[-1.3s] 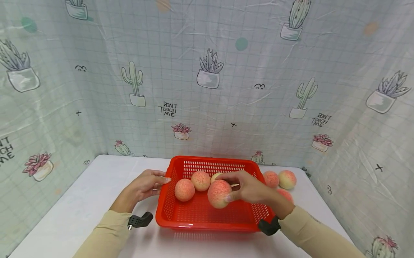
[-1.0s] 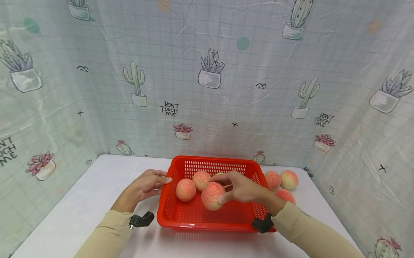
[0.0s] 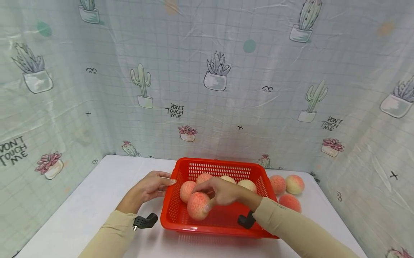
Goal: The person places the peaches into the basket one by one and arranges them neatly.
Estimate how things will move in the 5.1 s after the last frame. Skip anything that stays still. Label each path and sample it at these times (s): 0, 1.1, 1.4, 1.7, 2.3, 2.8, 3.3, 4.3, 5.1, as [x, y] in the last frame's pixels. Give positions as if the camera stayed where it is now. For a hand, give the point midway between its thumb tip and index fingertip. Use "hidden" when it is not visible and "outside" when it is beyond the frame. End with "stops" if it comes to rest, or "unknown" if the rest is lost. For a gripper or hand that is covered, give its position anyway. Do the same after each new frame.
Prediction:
pink and yellow speckled peach: [199, 206] [190, 213] [189, 214] [188, 214] [188, 215] [192, 215] stops
right hand: [196, 204] [186, 213] [185, 213] [184, 214] [185, 215] [189, 212] [208, 199] [286, 185] [290, 202]

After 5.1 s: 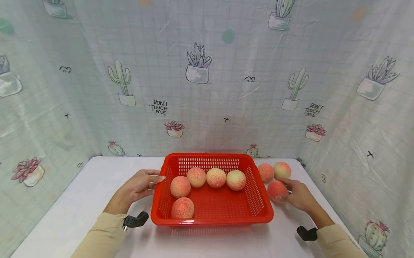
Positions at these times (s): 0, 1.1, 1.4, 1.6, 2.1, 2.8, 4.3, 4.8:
deep red-pink peach: [278, 191] [281, 185] [283, 183] [283, 181] [272, 180] [255, 182] [228, 185] [221, 187]
right hand: [278, 190] [281, 183] [283, 180] [282, 178] [270, 178] [252, 180] [226, 184] [220, 184]

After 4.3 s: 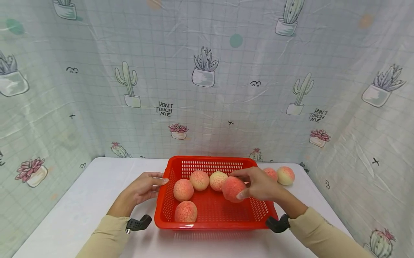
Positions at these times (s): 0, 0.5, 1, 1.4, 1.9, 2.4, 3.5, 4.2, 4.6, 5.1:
deep red-pink peach: [234, 189] [227, 191] [221, 191] [217, 192] [211, 192] [207, 193] [203, 197] stops
right hand: [231, 188] [225, 188] [218, 190] [214, 190] [208, 190] [203, 192] [198, 197] stops

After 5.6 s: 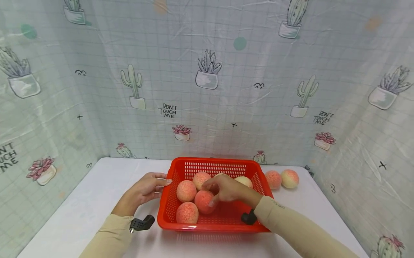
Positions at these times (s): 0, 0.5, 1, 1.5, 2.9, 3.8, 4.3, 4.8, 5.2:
right hand: [203, 197] [222, 180] [252, 168] [273, 167] [272, 176] [274, 176] stops

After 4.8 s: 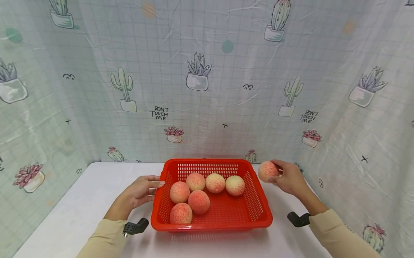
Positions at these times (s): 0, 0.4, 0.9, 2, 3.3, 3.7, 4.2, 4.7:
pale pink speckled peach: [268, 172] [265, 173] [256, 176] [236, 192] [221, 204] [219, 208] [215, 212] [216, 213]
right hand: [268, 171] [265, 171] [255, 175] [236, 190] [218, 203] [215, 210] [213, 213] [212, 212]

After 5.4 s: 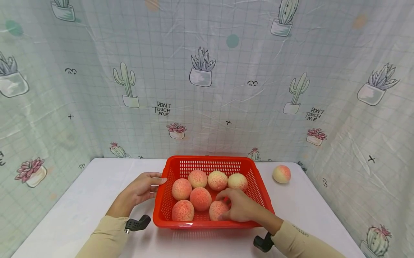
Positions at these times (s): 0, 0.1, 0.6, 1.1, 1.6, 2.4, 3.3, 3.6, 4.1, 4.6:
right hand: [216, 212] [215, 212] [216, 210] [219, 210] [217, 212] [238, 187] [281, 165] [288, 166] [283, 169] [283, 170]

